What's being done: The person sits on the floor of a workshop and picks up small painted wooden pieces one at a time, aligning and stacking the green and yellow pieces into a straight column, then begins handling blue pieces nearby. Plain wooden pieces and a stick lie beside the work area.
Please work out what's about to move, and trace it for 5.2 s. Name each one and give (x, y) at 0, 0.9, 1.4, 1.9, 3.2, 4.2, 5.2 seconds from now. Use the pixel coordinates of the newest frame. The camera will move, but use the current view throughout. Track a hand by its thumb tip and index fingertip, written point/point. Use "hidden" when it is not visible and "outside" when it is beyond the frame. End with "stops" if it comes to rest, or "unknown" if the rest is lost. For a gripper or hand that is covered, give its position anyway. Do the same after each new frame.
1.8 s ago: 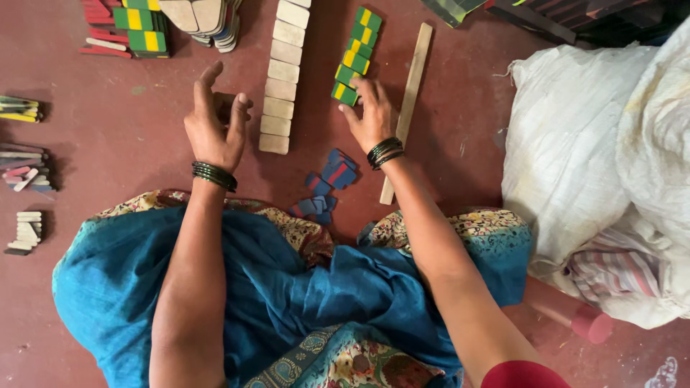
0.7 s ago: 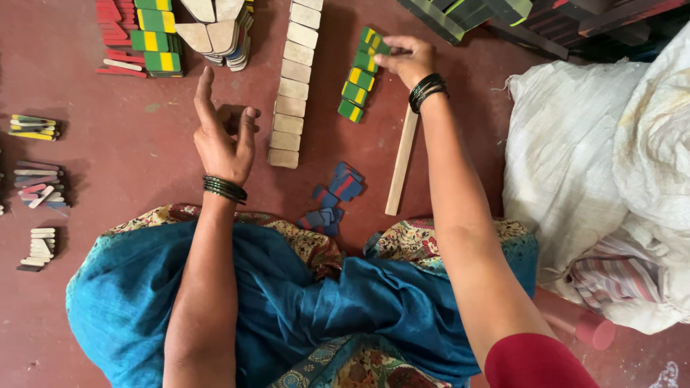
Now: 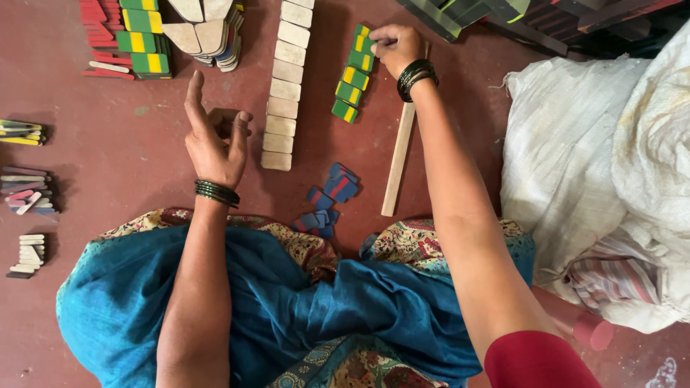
left hand: (239, 115)/(193, 77) (246, 114)/(197, 78) (248, 120)/(201, 78) (250, 121)/(205, 79) (249, 121)/(203, 79) (249, 120)/(203, 83) (256, 118)/(207, 79)
right hand: (372, 47)/(370, 34) (350, 105)/(355, 86) (344, 113)/(349, 93) (369, 40)/(379, 23) (354, 92)/(356, 70) (350, 124)/(351, 103) (347, 121)/(354, 105)

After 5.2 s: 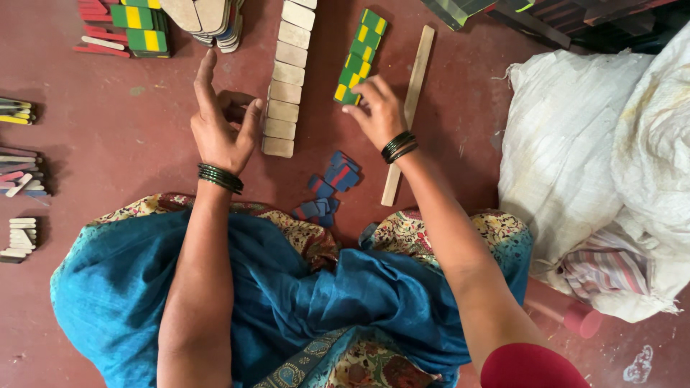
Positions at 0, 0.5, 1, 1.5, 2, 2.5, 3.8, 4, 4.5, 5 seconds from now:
small stack of green and yellow pieces: (147, 41) (147, 41) (147, 41) (147, 41) (146, 45) (143, 58) (371, 42) (380, 26) (383, 18) (386, 9)
left hand: (256, 101)/(206, 56) (254, 102)/(204, 57) (253, 97)/(202, 53) (99, 87)/(68, 70) (87, 94)/(62, 77) (91, 95)/(65, 77) (138, 83)/(109, 68) (140, 84)/(114, 71) (145, 84)/(115, 73) (154, 82)/(117, 73)
right hand: (348, 107)/(356, 91) (378, 86)/(386, 56) (386, 87)/(384, 65) (181, 73)/(171, 30) (175, 67)/(165, 22) (155, 68)/(145, 12) (367, 57)/(368, 31) (377, 43)/(382, 15) (377, 30)/(383, 0) (382, 26)/outside

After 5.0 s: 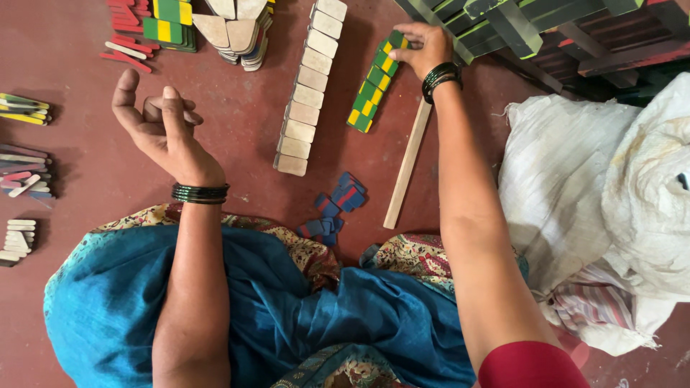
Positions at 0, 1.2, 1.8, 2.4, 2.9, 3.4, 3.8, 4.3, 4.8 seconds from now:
small stack of green and yellow pieces: (398, 41) (446, 57) (433, 81) (422, 65) (407, 57) (406, 56) (407, 55) (415, 33) (403, 23)
left hand: (170, 91)/(133, 78) (186, 93)/(154, 67) (361, 101)/(342, 59) (368, 68)/(355, 23) (378, 83)/(366, 31) (378, 83)/(361, 35) (376, 89)/(357, 40) (357, 77)/(341, 28) (364, 79)/(346, 29)
right hand: (391, 55)/(397, 23) (437, 69)/(443, 54) (428, 70)/(423, 60) (413, 49)/(404, 37) (395, 45)/(406, 35) (394, 48)/(402, 35) (397, 52)/(402, 36) (403, 25)/(408, 9) (382, 14)/outside

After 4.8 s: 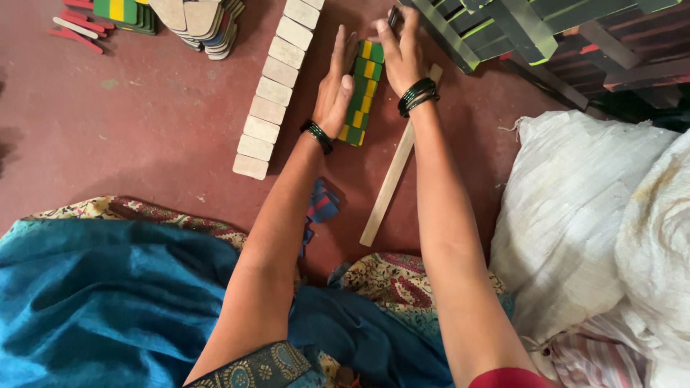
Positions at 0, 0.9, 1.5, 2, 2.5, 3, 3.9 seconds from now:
small stack of green and yellow pieces: (395, 19) (432, 183) (422, 180) (399, 169) (386, 164) (389, 185) (359, 146)
left hand: (347, 80)/(337, 25) (346, 139)/(311, 76) (335, 125)/(316, 68) (339, 134)/(321, 71) (345, 145)/(330, 87) (271, 196)/(275, 166) (208, 125)/(207, 106)
right hand: (377, 11)/outside (414, 191)/(427, 169) (406, 187)/(421, 166) (384, 178)/(399, 156) (371, 169)/(388, 151) (375, 189)/(393, 173) (348, 152)/(360, 133)

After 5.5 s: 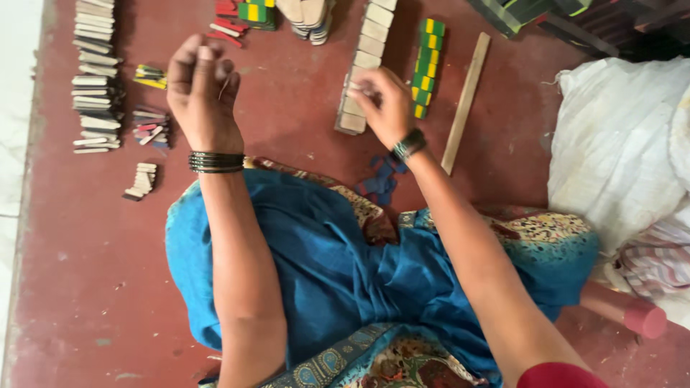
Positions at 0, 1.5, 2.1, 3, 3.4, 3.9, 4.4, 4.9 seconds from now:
green tile with yellow stripe: hidden hidden hidden (266, 79) (266, 79) (266, 79) (268, 86) (293, 115)
left hand: (207, 56)/(203, 45) (200, 57)/(194, 46) (207, 58)/(200, 48) (223, 57)/(215, 50) (225, 57)/(219, 52) (251, 68)/(231, 52) (283, 125)/(285, 90) (280, 106)/(283, 86)
right hand: (352, 91)/(360, 79) (265, 31)/(260, 4) (255, 60)/(253, 4) (251, 78)/(251, 4) (258, 84)/(255, 3) (270, 103)/(257, 65) (280, 135)/(276, 118) (306, 164)/(295, 144)

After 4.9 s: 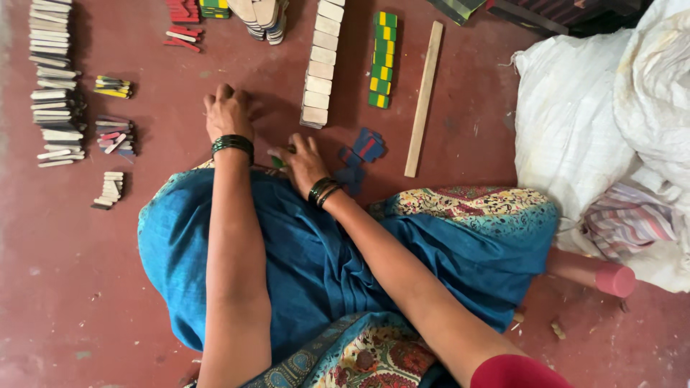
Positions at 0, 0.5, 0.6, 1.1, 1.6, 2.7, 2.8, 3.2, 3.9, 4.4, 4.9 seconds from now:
stack of green tiles with yellow stripe: (278, 163) (308, 164) (336, 149) (366, 155) (378, 107) (376, 102) (376, 102) hidden hidden hidden hidden
green tile with yellow stripe: hidden hidden hidden hidden (352, 152) (355, 143) (358, 138) (379, 106) (376, 102) (376, 102) hidden
green tile with yellow stripe: hidden hidden hidden hidden hidden (332, 150) (342, 152) (340, 151) (347, 137) (386, 103) (378, 103)
green tile with yellow stripe: (252, 112) (281, 141) hidden hidden hidden hidden hidden hidden (350, 149) (353, 144) (358, 141)
plain-faced wooden tile: hidden hidden (290, 144) (324, 157) (353, 167) (347, 164) (348, 161) (351, 162) (353, 165) stops
left hand: (249, 110)/(250, 90) (269, 126)/(271, 106) (285, 141)/(290, 118) (332, 139)/(356, 141) (336, 150)/(346, 139) (336, 137)/(339, 138) (332, 136)/(339, 137) (339, 156)/(335, 133) (347, 145)/(347, 138) (346, 152)/(339, 129) (351, 152)/(343, 129)
right hand: (280, 165)/(267, 146) (296, 169)/(298, 146) (324, 160)/(326, 140) (360, 161)/(360, 137) (374, 118)/(382, 99) (352, 157)/(348, 132) (356, 149)/(352, 125) (375, 119)/(385, 82) (350, 147)/(349, 124) (380, 115)/(385, 87) (378, 113)/(384, 90)

